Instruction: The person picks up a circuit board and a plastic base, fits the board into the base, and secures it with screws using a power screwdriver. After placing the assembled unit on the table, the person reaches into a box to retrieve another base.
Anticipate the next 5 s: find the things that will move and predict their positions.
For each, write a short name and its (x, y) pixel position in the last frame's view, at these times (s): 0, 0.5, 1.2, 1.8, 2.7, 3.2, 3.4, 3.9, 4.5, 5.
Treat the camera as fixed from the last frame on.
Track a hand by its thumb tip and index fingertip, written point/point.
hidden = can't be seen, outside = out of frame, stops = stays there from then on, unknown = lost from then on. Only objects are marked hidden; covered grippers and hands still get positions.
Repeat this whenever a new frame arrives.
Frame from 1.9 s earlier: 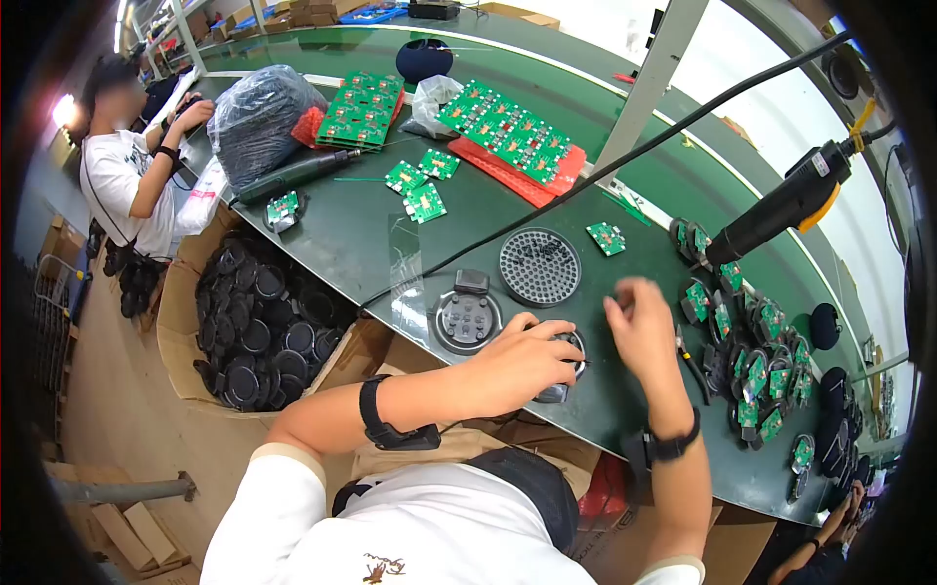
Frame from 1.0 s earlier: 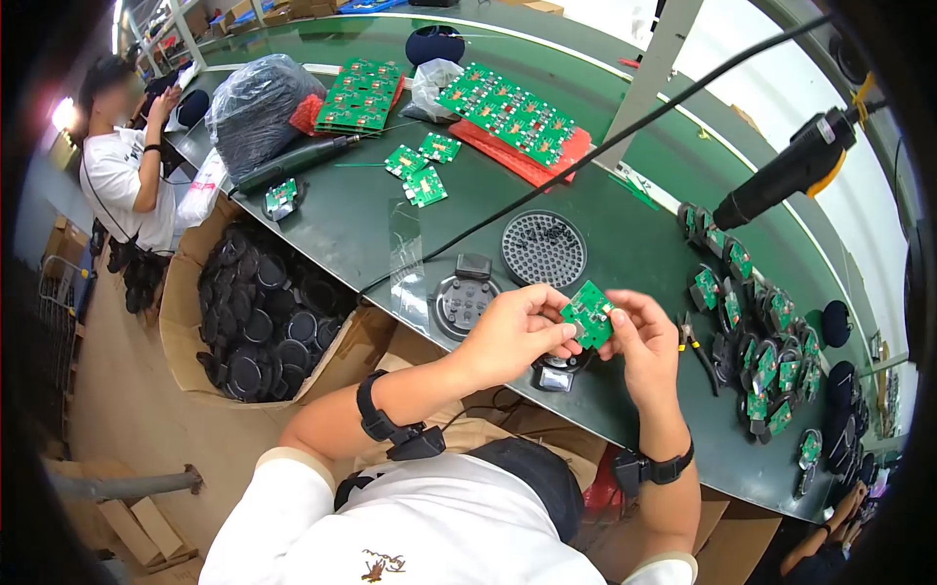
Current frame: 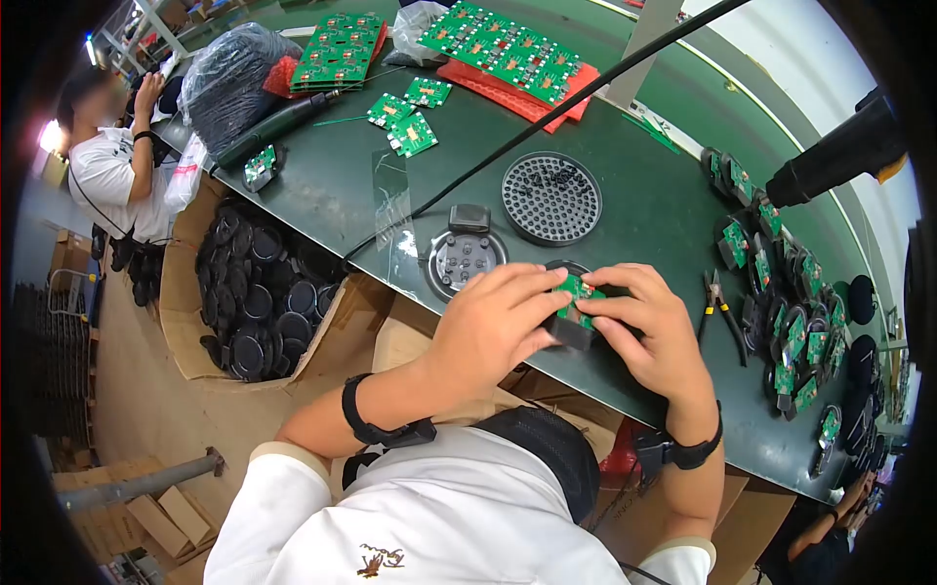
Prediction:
small green circuit board: (580, 301) hidden hidden hidden (600, 286) (598, 319) (596, 323) (590, 322) stops
round black plastic base: (571, 307) (593, 299) (597, 298) (601, 301) (599, 295) (597, 304) (595, 311) (590, 312) stops
left hand: (548, 339)/(566, 296) (577, 313)/(586, 277) (572, 300)/(593, 271) (570, 300)/(592, 270) (561, 300)/(581, 235) (584, 313)/(583, 270) (585, 316)/(584, 281) (582, 321)/(581, 285) (579, 304)/(571, 288) (576, 305)/(571, 284)
right hand: (599, 324)/(588, 299) (603, 311)/(610, 280) (606, 313)/(613, 282) (608, 312)/(614, 284) (614, 319)/(621, 304) (615, 309)/(625, 288) (610, 311)/(615, 293) (608, 311)/(609, 297) (605, 311)/(606, 296) (600, 307)/(603, 294)

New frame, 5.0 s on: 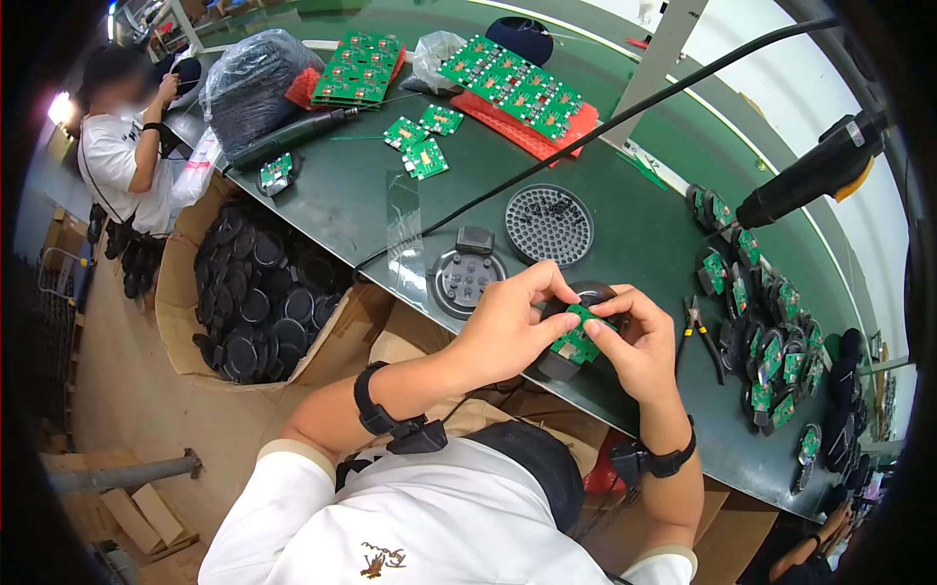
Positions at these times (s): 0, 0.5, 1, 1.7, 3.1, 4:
small green circuit board: (578, 335) (642, 261) (641, 252) stops
round black plastic base: (577, 328) (639, 265) (640, 257) stops
small green circuit board: (425, 159) (425, 159) (425, 159) (428, 159) (574, 321) (584, 333)
round black plastic base: (470, 275) (470, 275) (473, 283) (564, 335) (557, 346) (569, 337)
left hand: (568, 320)/(565, 302) (512, 291)/(519, 262) (480, 317)/(470, 282) (423, 181)/(410, 158) (555, 339)/(562, 290) (546, 370)/(578, 303)
right hand: (590, 322)/(592, 311) (648, 248)/(651, 248) (653, 240)/(664, 236) (550, 385)/(557, 351) (583, 357)/(592, 331) (597, 334)/(601, 317)

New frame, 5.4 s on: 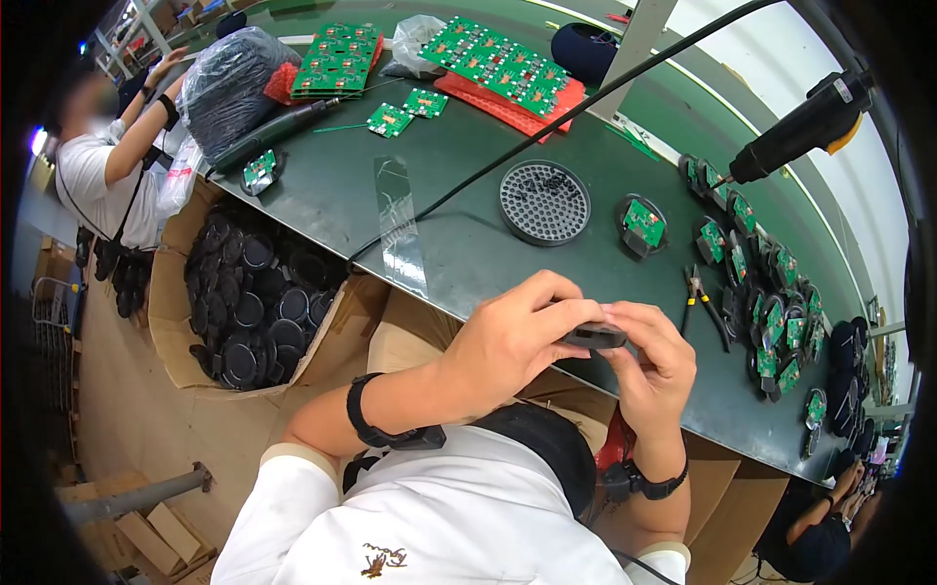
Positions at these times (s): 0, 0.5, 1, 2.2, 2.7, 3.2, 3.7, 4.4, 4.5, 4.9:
small green circuit board: hidden hidden hidden hidden (594, 364) (598, 352) (598, 357) (586, 301) stops
round black plastic base: (591, 336) (592, 342) (593, 344) (596, 359) (596, 361) (603, 345) (601, 347) (585, 305) stops
left hand: (578, 350)/(594, 309) (570, 337)/(585, 312) (567, 334)/(593, 317) (567, 341)/(594, 332) (576, 383)/(587, 382) (579, 342)/(585, 307) (578, 346)/(591, 316) (568, 292)/(570, 265) stops
right hand: (597, 346)/(606, 314) (598, 350)/(601, 320) (596, 351)/(605, 323) (609, 363)/(611, 340) (618, 338)/(594, 296) (606, 331)/(619, 297) (603, 337)/(612, 300) (590, 287)/(592, 260) (590, 288)/(591, 265) (594, 289)/(600, 279)

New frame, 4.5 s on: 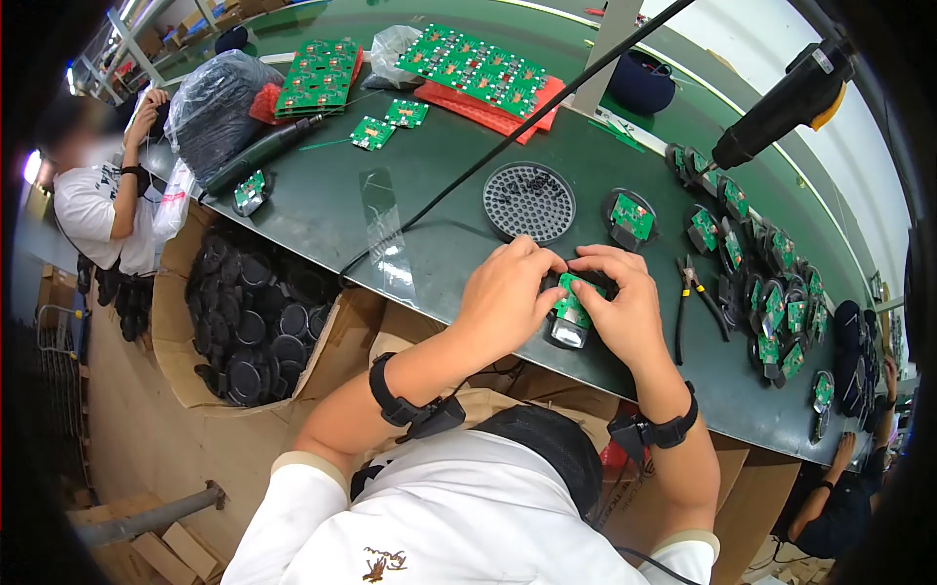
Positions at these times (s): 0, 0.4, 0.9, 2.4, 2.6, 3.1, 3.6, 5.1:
black and yellow power screwdriver: (788, 104) (788, 104) (788, 104) (788, 104) (788, 104) (788, 104) (789, 107) (776, 190)
left hand: (558, 290)/(557, 266) (559, 292)/(557, 268) (558, 292)/(560, 265) (559, 294)/(562, 268) (558, 294)/(561, 268) (552, 275)/(557, 249) (533, 194)/(529, 186) (586, 273)/(594, 259)
right hand: (579, 287)/(579, 263) (583, 287)/(589, 276) (586, 286)/(590, 279) (587, 288)/(589, 283) (586, 288)/(589, 284) (586, 288)/(590, 279) (748, 129)/(758, 111) (743, 153)/(730, 142)

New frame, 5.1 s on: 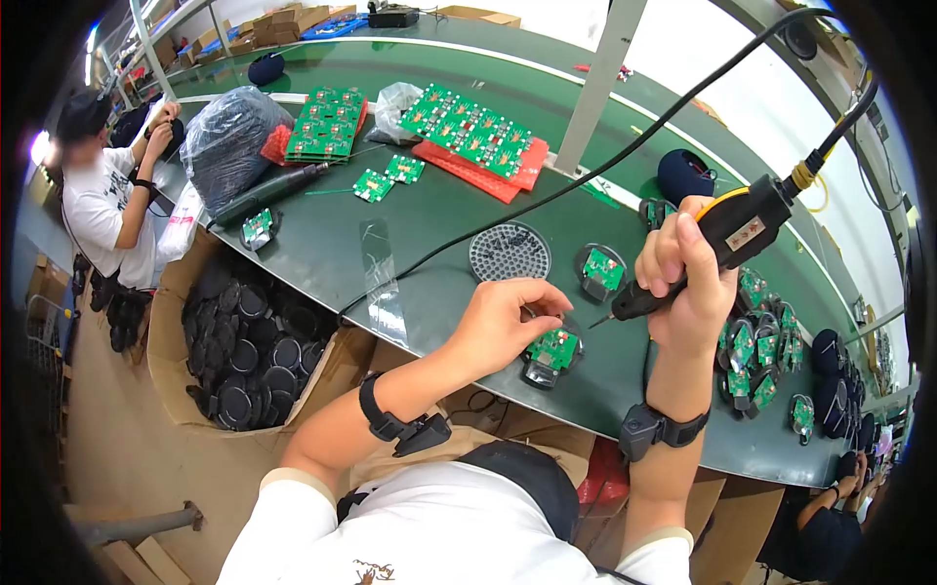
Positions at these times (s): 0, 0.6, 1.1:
black and yellow power screwdriver: (706, 244) (684, 250) (682, 254)
right hand: (682, 215)/(673, 206) (647, 227)/(645, 211) (643, 233)/(643, 216)

